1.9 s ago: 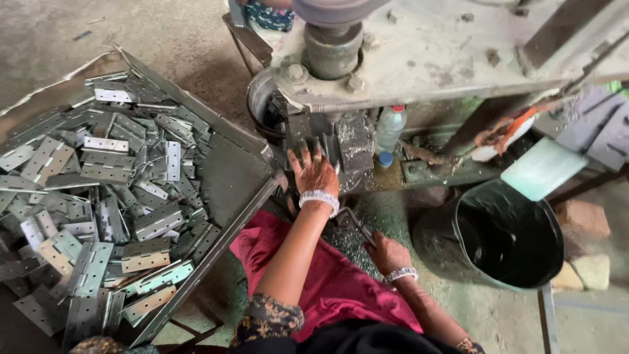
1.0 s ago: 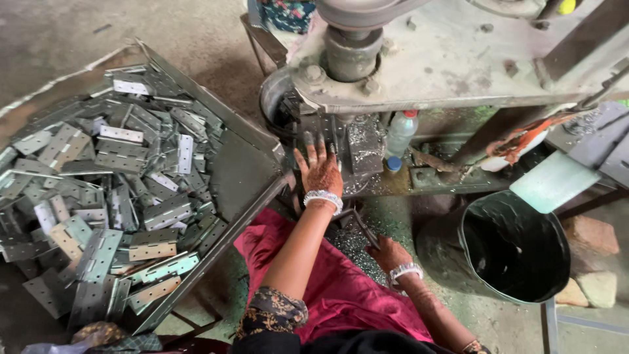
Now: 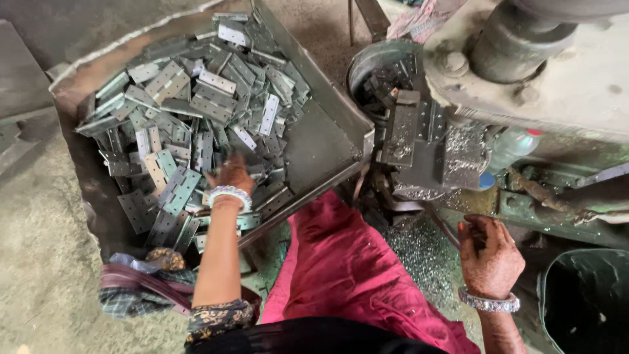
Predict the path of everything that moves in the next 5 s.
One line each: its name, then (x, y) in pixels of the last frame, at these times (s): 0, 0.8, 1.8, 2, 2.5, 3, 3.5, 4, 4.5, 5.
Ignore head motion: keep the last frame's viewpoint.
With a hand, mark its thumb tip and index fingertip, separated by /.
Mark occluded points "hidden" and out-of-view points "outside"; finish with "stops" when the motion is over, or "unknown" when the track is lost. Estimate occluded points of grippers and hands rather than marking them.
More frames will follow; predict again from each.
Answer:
bent metal press lever: (441, 224) (438, 230) (428, 239) (428, 250) (426, 249) (429, 242) (441, 233) (437, 232) (427, 243) (428, 241)
steel hinge with holes: (234, 173) (401, 182) (423, 161) (429, 156) (424, 151) (423, 140) (443, 147) (427, 162) (425, 162) (423, 165)
left hand: (248, 175)/(239, 145) (370, 175)/(379, 163) (421, 176)/(417, 161) (426, 170)/(418, 154) (417, 163)/(415, 147) (416, 159)/(415, 143) (438, 163)/(434, 153) (421, 172)/(415, 156) (424, 176)/(415, 163) (421, 182)/(416, 167)
right hand: (461, 222)/(471, 217) (443, 234)/(457, 228) (429, 260)/(441, 260) (425, 262)/(439, 264) (424, 260)/(438, 264) (426, 260)/(445, 252) (442, 234)/(457, 225) (439, 236)/(457, 225) (431, 253)/(448, 256) (428, 255)/(444, 255)

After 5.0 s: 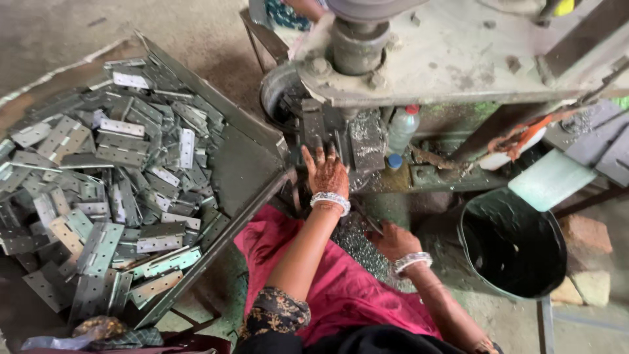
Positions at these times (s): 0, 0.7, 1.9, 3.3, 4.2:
steel hinge with holes: (160, 238) (160, 238) (161, 226) (330, 157) (328, 139)
left hand: (343, 168)/(336, 157) (338, 161)/(336, 145) (180, 214)/(174, 213) (349, 172)/(333, 159) (336, 155)/(332, 141)
right hand: (370, 234)/(384, 230) (369, 236)/(383, 232) (376, 204)/(383, 195) (369, 221)/(384, 206) (372, 235)/(386, 227)

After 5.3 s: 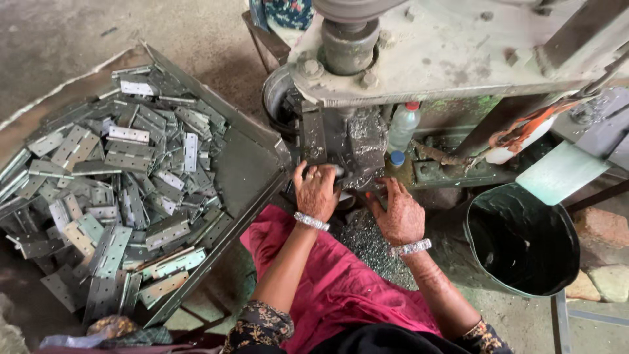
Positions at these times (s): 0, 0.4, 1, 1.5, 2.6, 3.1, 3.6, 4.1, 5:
bent metal press lever: (363, 200) (364, 200) (370, 222) (370, 212) (364, 206) (364, 206) (366, 208) (368, 218) (371, 226)
steel hinge with holes: (328, 171) (330, 157) (329, 148) (329, 133) hidden hidden hidden hidden hidden
steel hinge with holes: (165, 232) (165, 232) (165, 232) (165, 232) (165, 230) (169, 229) (324, 156) (329, 148) (331, 153)
left hand: (337, 189)/(336, 173) (346, 170)/(333, 167) (348, 165)/(334, 152) (339, 155)/(336, 151) (211, 219)/(181, 207) (183, 231)/(185, 218) (328, 161)/(320, 144) (349, 161)/(330, 150) (344, 171)/(337, 156)
right hand: (369, 195)/(381, 179) (369, 200)/(381, 185) (374, 236)/(386, 232) (372, 230)/(387, 217) (375, 203)/(384, 188) (372, 209)/(380, 196) (372, 216)/(385, 199) (370, 236)/(384, 226) (372, 235)/(386, 237)

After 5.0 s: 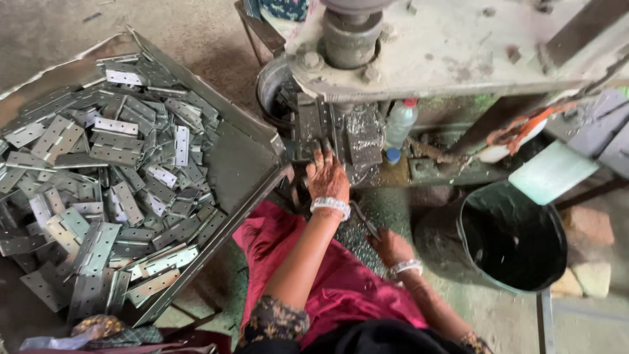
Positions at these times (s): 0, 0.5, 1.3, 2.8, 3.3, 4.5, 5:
bent metal press lever: (365, 221) (366, 216) (365, 218) (366, 209) (362, 208) (357, 201) (357, 201)
steel hinge with holes: (327, 148) (326, 136) (323, 126) (326, 142) (325, 129) hidden hidden
steel hinge with holes: (177, 232) (177, 232) (177, 232) (177, 232) (177, 232) (190, 221) (187, 207)
left hand: (339, 167)/(332, 150) (335, 155)/(332, 144) (330, 142)/(328, 131) (341, 161)/(333, 153) (335, 154)/(331, 148) (208, 222)/(201, 200) (210, 219)/(196, 196)
right hand: (366, 231)/(379, 232) (367, 230)/(381, 229) (364, 230)/(376, 222) (367, 225)/(382, 217) (367, 227)/(382, 218) (370, 197)/(377, 182) (366, 207)/(375, 193)

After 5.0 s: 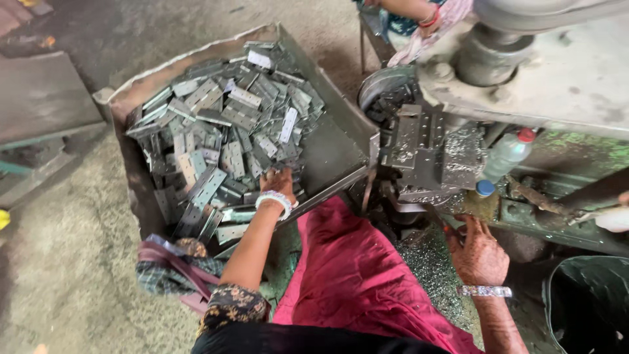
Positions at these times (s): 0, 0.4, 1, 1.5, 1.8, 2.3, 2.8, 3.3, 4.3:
bent metal press lever: (439, 220) (442, 223) (440, 224) (439, 232) (437, 243) (439, 242) (438, 243) (442, 235) (437, 247)
steel hinge with holes: (277, 180) (297, 181) (424, 175) (425, 164) (425, 154) (425, 157) (422, 156) (422, 147) (422, 135)
left hand: (292, 196)/(286, 173) (306, 190)/(313, 180) (432, 196)/(418, 184) (432, 186)/(424, 172) (433, 172)/(422, 155) (432, 177)/(425, 161) (427, 176)/(427, 162) (422, 175)/(424, 161) (426, 155)/(426, 144)
right hand: (446, 231)/(460, 219) (440, 231)/(460, 218) (433, 242)/(455, 228) (431, 243)/(454, 232) (432, 259)/(450, 256) (436, 257)/(452, 253) (439, 253)/(455, 250) (437, 252)/(455, 247) (435, 263)/(448, 259)

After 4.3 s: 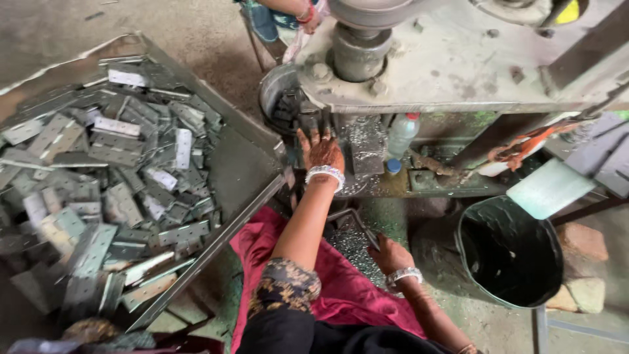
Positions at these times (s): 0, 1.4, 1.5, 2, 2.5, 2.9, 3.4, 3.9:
bent metal press lever: (365, 229) (359, 211) (360, 217) (364, 227) (363, 229) (365, 227) (365, 216) (365, 222)
steel hinge with holes: (324, 129) (331, 149) (330, 147) (329, 152) (327, 153) (329, 148) (325, 133) (328, 129)
left hand: (334, 146)/(331, 135) (345, 165)/(332, 152) (346, 163)/(330, 154) (341, 175)/(330, 164) (343, 169)/(333, 157) (337, 169)/(333, 156) (335, 162)/(332, 146) (338, 154)/(333, 145)
right hand: (366, 245)/(377, 237) (367, 220)/(380, 200) (368, 233)/(382, 218) (365, 238)/(379, 236) (365, 240)/(378, 238) (366, 237)/(379, 232) (368, 234)/(381, 231) (368, 235)/(382, 228)

